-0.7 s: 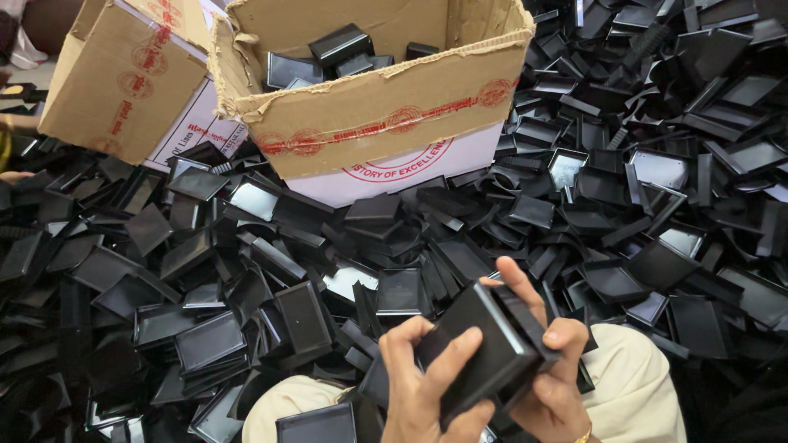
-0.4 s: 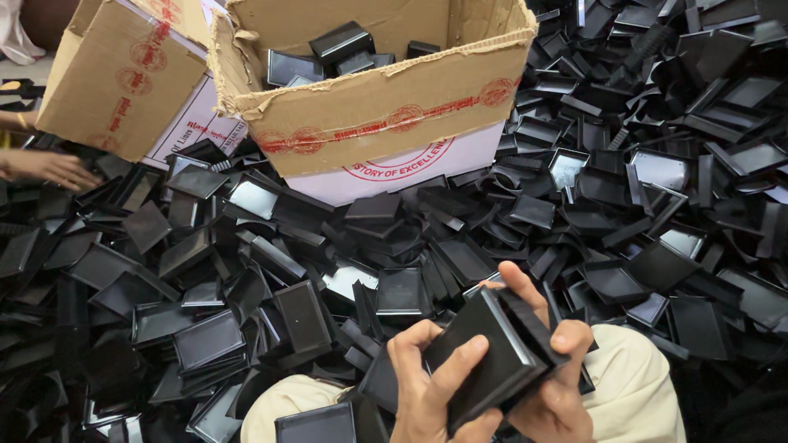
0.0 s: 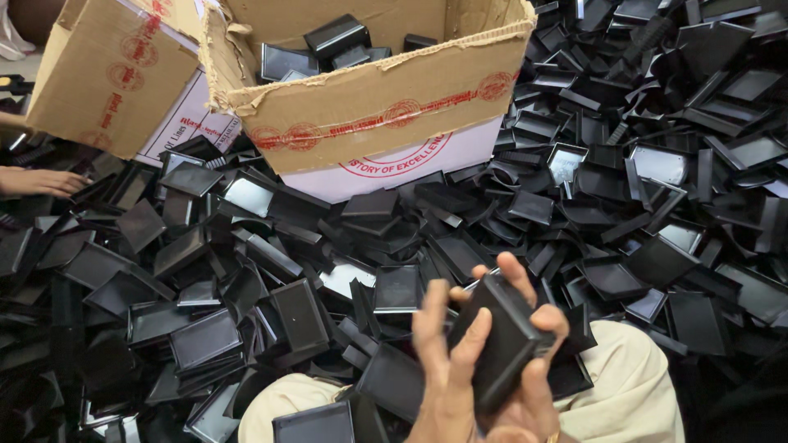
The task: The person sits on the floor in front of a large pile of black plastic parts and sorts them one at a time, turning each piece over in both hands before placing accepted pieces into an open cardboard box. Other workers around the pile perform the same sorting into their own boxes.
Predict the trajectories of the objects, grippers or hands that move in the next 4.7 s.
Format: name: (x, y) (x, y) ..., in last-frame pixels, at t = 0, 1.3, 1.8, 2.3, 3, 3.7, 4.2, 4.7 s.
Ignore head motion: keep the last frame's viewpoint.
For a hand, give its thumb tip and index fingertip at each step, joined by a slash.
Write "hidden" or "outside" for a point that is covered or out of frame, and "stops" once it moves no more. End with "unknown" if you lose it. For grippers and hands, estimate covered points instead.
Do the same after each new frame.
black plastic two-part case: (495, 341) (295, 33) stops
black plastic case lid: hidden (478, 219) (534, 264) (510, 281) (470, 306) (386, 45) stops
black ribbed plastic case half: hidden hidden (435, 221) (469, 298) (473, 322) (386, 48) stops
black plastic case lid: hidden hidden hidden hidden hidden hidden (515, 178) (506, 236)
left hand: (521, 397)/(485, 314) (435, 236)/(422, 211) (453, 236)/(427, 212) (467, 328)/(453, 269) (421, 326)/(430, 288) (452, 214)/(453, 199) (477, 241)/(439, 190) (480, 278)/(443, 214)
right hand: (544, 365)/(539, 323) (491, 239)/(500, 224) (543, 280)/(555, 231) (517, 320)/(516, 241) (491, 315)/(490, 274) (529, 177)/(525, 145) (554, 189)/(542, 187) (536, 256)/(543, 213)

